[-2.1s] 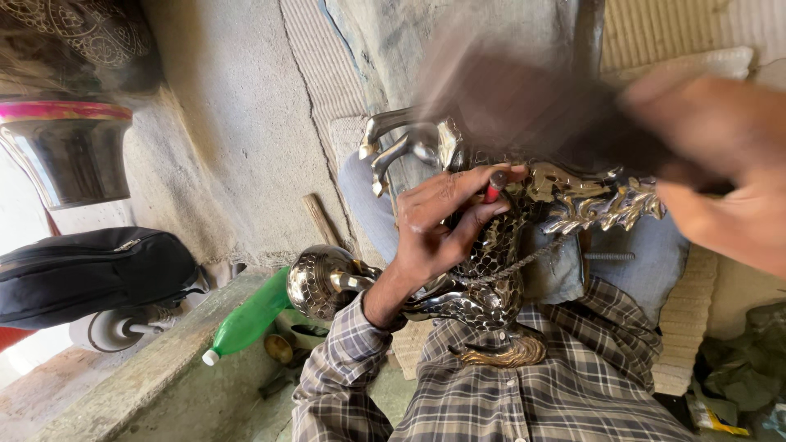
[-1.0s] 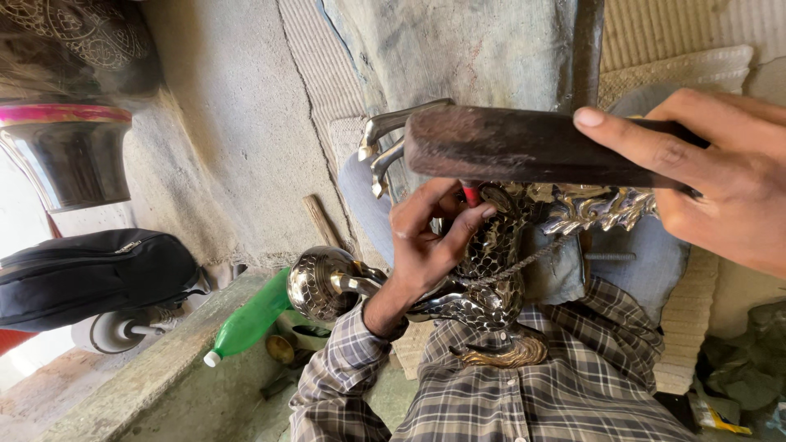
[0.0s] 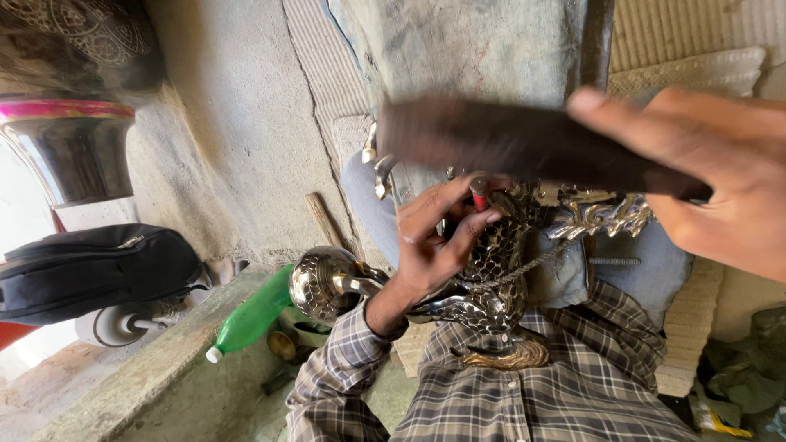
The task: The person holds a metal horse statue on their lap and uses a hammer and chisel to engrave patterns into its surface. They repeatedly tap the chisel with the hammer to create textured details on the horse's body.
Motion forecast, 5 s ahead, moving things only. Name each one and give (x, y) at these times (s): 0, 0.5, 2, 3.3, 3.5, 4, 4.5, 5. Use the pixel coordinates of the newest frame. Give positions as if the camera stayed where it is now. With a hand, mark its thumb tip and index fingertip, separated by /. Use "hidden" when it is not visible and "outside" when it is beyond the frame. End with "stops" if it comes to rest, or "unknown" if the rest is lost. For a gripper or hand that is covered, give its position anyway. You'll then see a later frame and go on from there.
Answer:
dark wooden mallet: (540, 147) (532, 162) (636, 79) (728, 308) (724, 254) (761, 234) (757, 266) (661, 181)
small chisel with red grip: (480, 199) (481, 202) (481, 197) (379, 275) (481, 235) (549, 215) (554, 213) (564, 214)
left hand: (496, 215)/(489, 182) (494, 216)/(485, 179) (491, 217)/(487, 174) (399, 280)/(382, 263) (485, 250)/(496, 223) (538, 224)/(569, 202) (539, 222)/(574, 200) (546, 223)/(577, 207)
right hand: (660, 169)/(582, 126) (659, 168)/(558, 136) (642, 162)/(601, 136) (648, 290)/(689, 287) (627, 301)/(666, 303) (666, 285)/(684, 295) (684, 263)/(694, 270) (696, 236)/(722, 189)

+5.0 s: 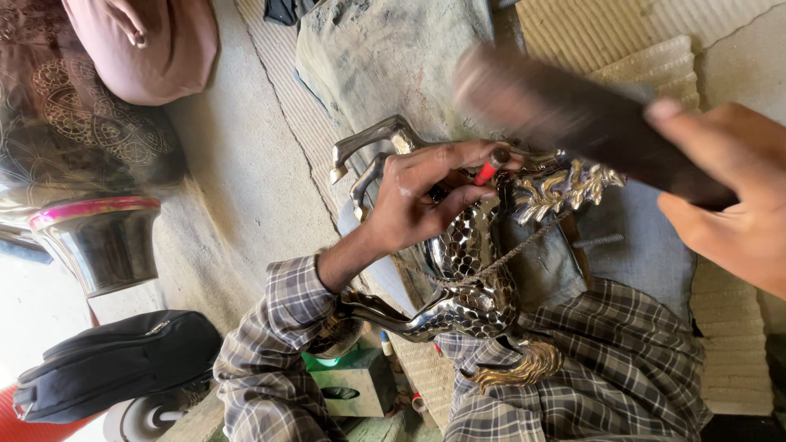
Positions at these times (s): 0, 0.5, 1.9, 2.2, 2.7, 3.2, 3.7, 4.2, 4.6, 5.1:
dark wooden mallet: (592, 125) (685, 71) (590, 83) (583, 106) (598, 113) (582, 128) (595, 99) (594, 97) (614, 99) (705, 160)
small chisel with red grip: (489, 171) (480, 159) (493, 148) (492, 146) (474, 136) (479, 146) (482, 142) (482, 141) (475, 144) (487, 177)
left hand: (485, 193)/(485, 150) (483, 178)/(492, 132) (487, 176)/(501, 124) (488, 172)/(504, 123) (470, 163)/(480, 110) (475, 168)/(490, 128) (477, 167)/(490, 118) (475, 168)/(490, 119) (475, 162)/(485, 122) (477, 189)/(494, 166)
right hand: (658, 179)/(644, 107) (672, 162)/(675, 102) (659, 149)/(614, 83) (656, 154)/(618, 79) (648, 154)/(653, 84) (655, 168)/(662, 138) (650, 162)/(616, 98) (654, 156)/(629, 93) (667, 149)/(669, 75) (668, 205)/(685, 200)

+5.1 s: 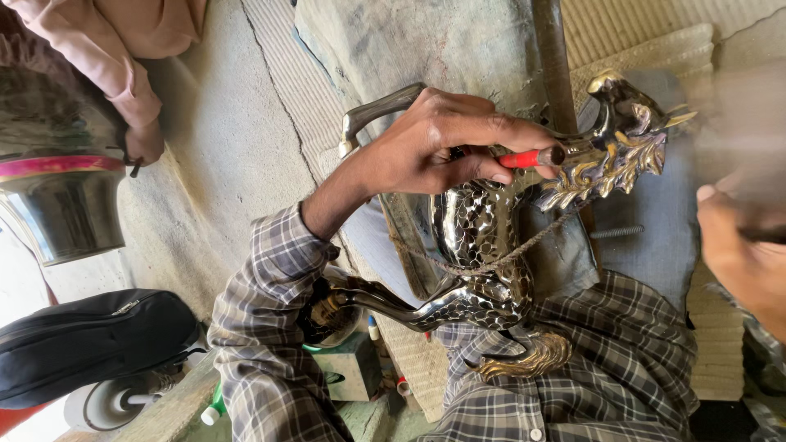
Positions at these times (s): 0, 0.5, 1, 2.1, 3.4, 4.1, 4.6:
dark wooden mallet: (749, 153) (678, 126) (760, 203) (713, 147) (644, 139) (613, 160) (628, 140)
small chisel with red grip: (526, 160) (527, 157) (541, 154) (554, 181) (541, 171) (536, 169) (532, 167)
left hand: (508, 174)/(541, 146) (503, 175)/(543, 137) (527, 181)/(558, 129) (538, 199)/(561, 163) (527, 185)/(551, 155) (526, 183)/(552, 166) (517, 181)/(550, 142)
right hand: (701, 201)/(721, 197) (699, 191)/(720, 115) (683, 215)/(715, 190) (708, 225)/(727, 165) (693, 202)/(701, 154) (700, 183)/(692, 118) (694, 185)/(684, 129)

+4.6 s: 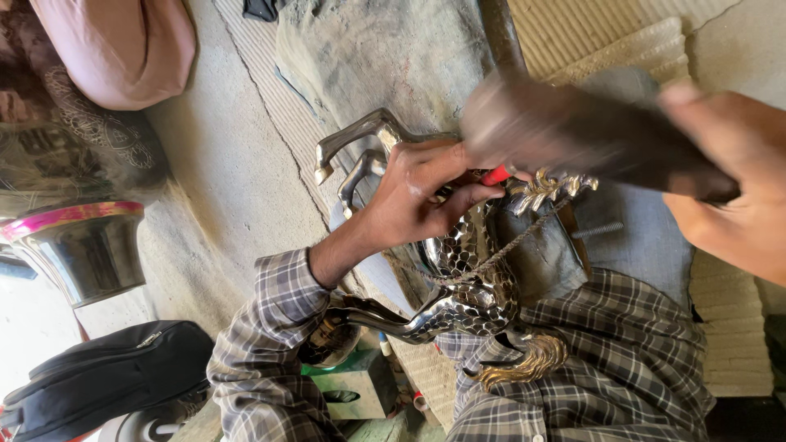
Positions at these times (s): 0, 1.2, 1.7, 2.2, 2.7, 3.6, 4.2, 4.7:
dark wooden mallet: (596, 138) (714, 132) (595, 135) (555, 160) (565, 147) (643, 79) (637, 103) (608, 129)
small chisel with red grip: (496, 176) (480, 191) (468, 178) hidden hidden (480, 172) (480, 171) (456, 164)
left hand: (486, 190)/(507, 149) (482, 207)/(479, 186) (474, 194)/(476, 169) (468, 195)/(468, 175) (455, 186)/(461, 166) (469, 184)/(473, 160) (456, 172)/(472, 153) (464, 170)/(467, 152)
right hand: (672, 177)/(649, 121) (691, 222)/(699, 193) (676, 169)/(680, 118) (669, 170)/(621, 140) (665, 159)/(596, 139) (660, 162)/(624, 127) (639, 158)/(649, 125) (712, 85)/(679, 115)

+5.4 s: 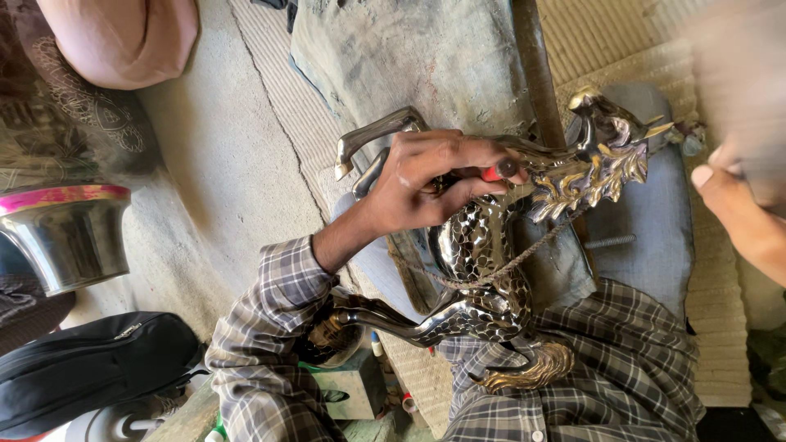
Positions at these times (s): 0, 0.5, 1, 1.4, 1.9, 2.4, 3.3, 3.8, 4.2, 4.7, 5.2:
dark wooden mallet: (747, 92) (640, 121) (622, 149) (625, 143) (721, 159) (709, 225) (603, 179) (629, 154) (617, 168) (574, 196) (606, 167)
small chisel with red grip: (496, 172) (498, 171) (483, 174) (472, 175) (456, 178) (439, 216) (439, 227) (442, 222) (442, 227) (433, 229) (436, 223)
left hand: (492, 191)/(501, 159) (477, 179)/(494, 172) (485, 181)/(500, 157) (486, 178)/(501, 161) (458, 197)/(463, 165) (443, 240)/(445, 192) (440, 252)/(444, 218) (443, 241)/(451, 203) (443, 250)/(447, 211) (439, 250)/(445, 208) (436, 246)/(443, 214)
right hand: (703, 175)/(681, 144) (673, 160)/(646, 123) (706, 149)/(690, 129) (687, 149)/(691, 121) (682, 180)/(687, 174) (649, 245)/(662, 260) (643, 230)/(664, 213) (649, 230)/(633, 179) (651, 219)/(623, 175) (661, 217)/(622, 180) (664, 207)/(645, 160)

